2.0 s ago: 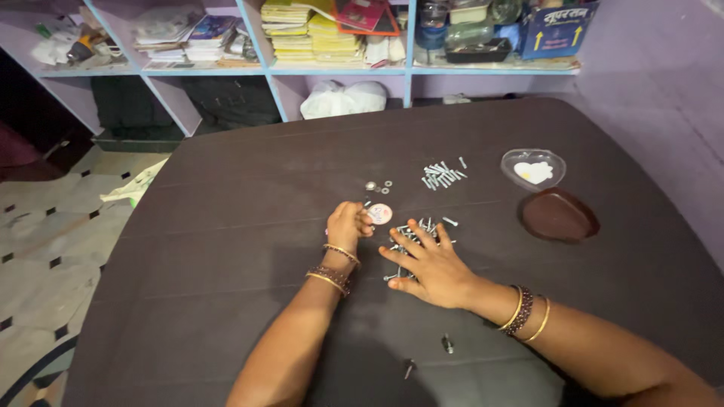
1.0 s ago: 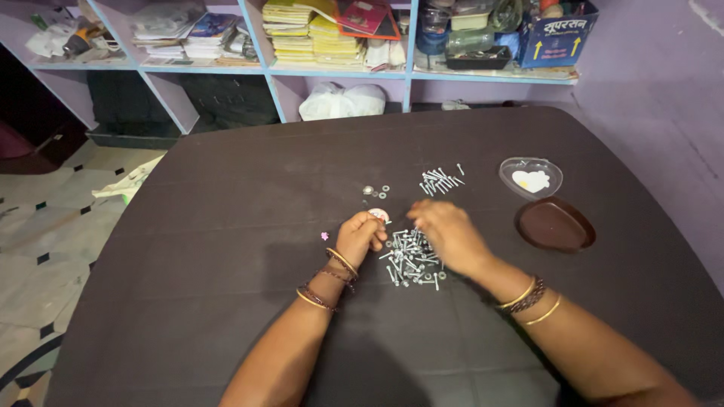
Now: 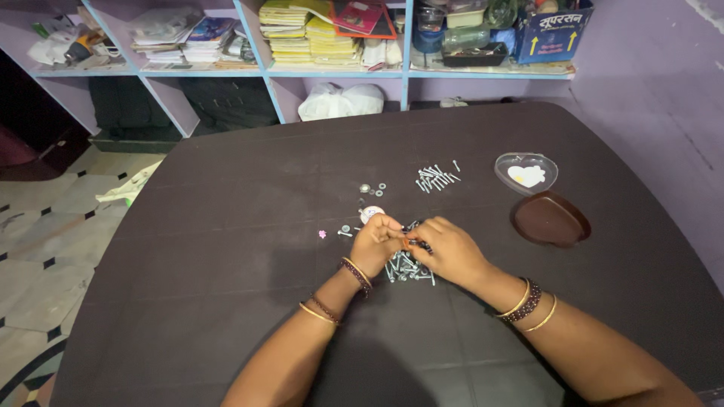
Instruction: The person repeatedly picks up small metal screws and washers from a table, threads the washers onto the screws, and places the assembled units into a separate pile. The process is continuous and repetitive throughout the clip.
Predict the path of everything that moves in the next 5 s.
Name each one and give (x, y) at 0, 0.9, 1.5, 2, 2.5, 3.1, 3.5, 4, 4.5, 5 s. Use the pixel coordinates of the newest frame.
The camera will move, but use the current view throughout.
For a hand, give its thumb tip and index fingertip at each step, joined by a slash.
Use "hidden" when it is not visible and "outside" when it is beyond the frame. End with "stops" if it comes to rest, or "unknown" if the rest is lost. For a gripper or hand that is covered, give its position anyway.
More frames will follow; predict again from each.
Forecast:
silver screw: (405, 236) (409, 239) (465, 180) hidden hidden hidden hidden hidden hidden hidden
silver screw: hidden hidden hidden hidden hidden (415, 235) (406, 232) (407, 235) (426, 222) (488, 179)
left hand: (404, 241)/(398, 228) (407, 242)/(401, 231) (368, 218)/(368, 217) (386, 240)/(395, 224) (405, 243)/(407, 235) (415, 252)/(418, 236) (402, 238)/(402, 238) (404, 238)/(405, 241) (404, 247)/(409, 231) (418, 266)/(416, 244)
right hand: (412, 249)/(414, 239) (417, 245)/(420, 239) (470, 180)/(470, 181) (463, 196)/(464, 190) (445, 235)/(446, 232) (418, 241)/(417, 227) (424, 236)/(410, 224) (412, 250)/(404, 229) (427, 227)/(427, 214) (488, 183)/(493, 172)

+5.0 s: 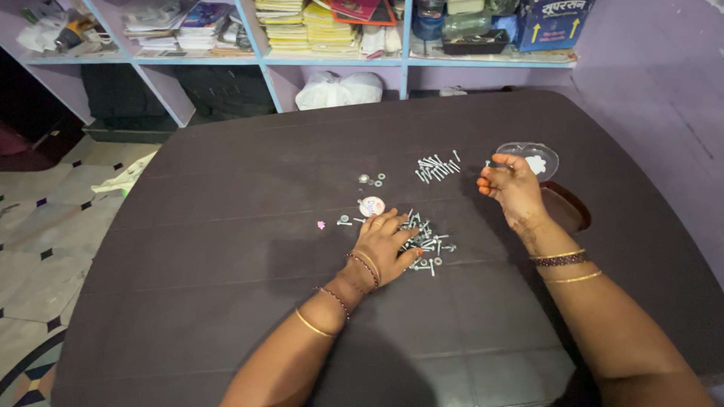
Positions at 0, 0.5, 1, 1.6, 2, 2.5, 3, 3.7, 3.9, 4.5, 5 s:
small bunch of silver screws: (436, 168) (436, 168) (436, 168) (430, 172) (438, 176) (450, 183) (463, 190) (462, 188) (459, 189) (466, 189) (466, 189)
silver screw: (488, 165) (466, 172) (459, 167) hidden hidden hidden hidden hidden hidden hidden hidden
left hand: (417, 253)/(415, 231) (411, 251)/(410, 239) (407, 251)/(407, 244) (409, 252)/(409, 245) (410, 252)/(410, 244) (408, 252)/(410, 242) (408, 244)/(410, 238) (404, 250)/(408, 240) (405, 251)/(408, 240) (397, 234)/(394, 227) (388, 224)/(387, 222)
right hand: (487, 169)/(492, 158) (469, 176)/(465, 163) (464, 168)/(465, 160) (433, 160)/(444, 138) (416, 172)/(413, 158) (445, 193)/(438, 180) (478, 162)/(466, 153) (463, 190)/(460, 184) (458, 185)/(452, 181) (450, 178)/(450, 175) (478, 173)/(473, 166)

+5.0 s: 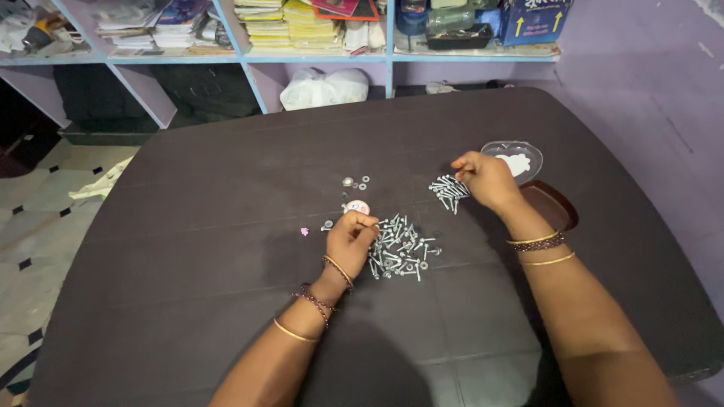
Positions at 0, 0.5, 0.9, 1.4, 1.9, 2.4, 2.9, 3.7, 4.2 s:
silver screw: (376, 226) (373, 223) (374, 226) (374, 220) (385, 213) (382, 223) (387, 230) (390, 225) (394, 224)
left hand: (374, 227)/(373, 225) (361, 220)/(364, 218) (359, 218)/(362, 217) (369, 227)/(362, 224) (384, 227)/(379, 219) (380, 223)/(382, 218) (385, 230)/(382, 225) (383, 231)/(383, 223) (391, 234)/(388, 231)
right hand: (462, 174)/(457, 167) (431, 194)/(424, 187) (402, 229)/(388, 221) (393, 240)/(388, 235) (391, 219)/(385, 204) (387, 233)/(385, 225) (394, 233)/(393, 227) (397, 229)/(394, 222) (398, 228)/(395, 222)

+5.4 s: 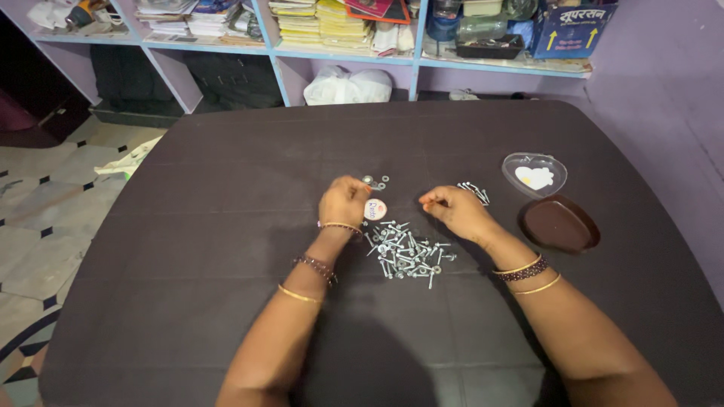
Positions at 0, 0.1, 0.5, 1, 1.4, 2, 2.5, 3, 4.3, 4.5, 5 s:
silver screw: (374, 188) (397, 209) (416, 209) (490, 169) (487, 172) hidden hidden hidden hidden hidden hidden
silver screw: hidden hidden hidden hidden hidden hidden hidden (368, 194) (406, 210) (412, 209) (489, 180)
left hand: (366, 190)/(364, 191) (385, 202)/(386, 203) (397, 207)/(397, 207) (355, 204)/(359, 197) (356, 206)/(362, 195) (367, 199)/(366, 195) (368, 192)/(366, 188) (366, 198)/(356, 179) (402, 212)/(397, 205) (404, 215)/(401, 204) (381, 203)/(378, 202)
right hand: (426, 207)/(421, 200) (417, 207)/(411, 196) (422, 211)/(418, 201) (493, 174)/(488, 162) (489, 174)/(487, 169) (493, 188)/(476, 171) (491, 183)/(476, 164) (486, 188)/(476, 168) (416, 214)/(409, 207) (426, 211)/(424, 206) (500, 180)/(501, 181)

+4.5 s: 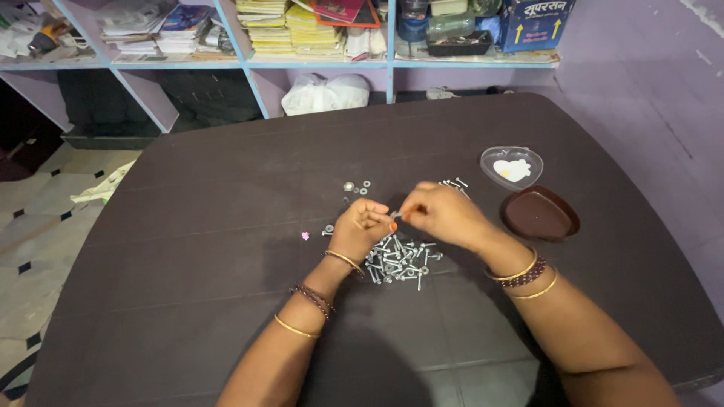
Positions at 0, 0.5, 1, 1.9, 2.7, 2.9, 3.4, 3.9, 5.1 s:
silver screw: (396, 215) (472, 179) hidden hidden hidden hidden hidden hidden hidden
silver screw: hidden hidden hidden hidden (386, 212) (396, 210) (430, 189) (502, 168) (464, 177)
left hand: (390, 222)/(386, 211) (366, 211)/(363, 210) (362, 211)/(361, 209) (374, 230)/(373, 227) (383, 213)/(382, 210) (385, 212)/(390, 210) (331, 267)/(323, 245) (341, 288)/(321, 281) (368, 236)/(360, 237)
right hand: (410, 216)/(408, 211) (482, 179)/(483, 179) (475, 181)/(468, 179) (470, 167)/(463, 163) (389, 225)/(390, 211) (389, 221)/(396, 211) (431, 195)/(428, 180) (506, 181)/(504, 173) (474, 185)/(465, 172)

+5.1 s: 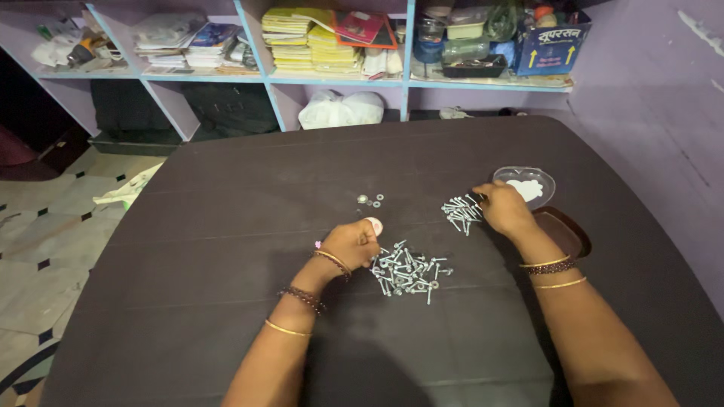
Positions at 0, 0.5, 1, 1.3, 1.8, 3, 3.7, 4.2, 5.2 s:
small bunch of silver screws: (462, 211) (462, 211) (462, 211) (451, 209) (439, 199) (451, 201) stops
silver screw with washer: hidden hidden hidden hidden hidden hidden (391, 239) (394, 239) (468, 196)
left hand: (377, 249)/(369, 250) (378, 247)/(375, 245) (380, 244)/(376, 242) (380, 245)/(378, 243) (382, 245)/(378, 243) (380, 236)/(381, 235) (392, 227)/(390, 227) (388, 232)/(386, 227) (396, 263)/(388, 260)
right hand: (484, 203)/(475, 189) (485, 202)/(470, 188) (458, 195)/(465, 179) (428, 215)/(444, 188) (426, 203)/(430, 181) (470, 219)/(472, 216) (416, 225)/(419, 218) (408, 240)/(406, 232) (479, 199)/(471, 192)

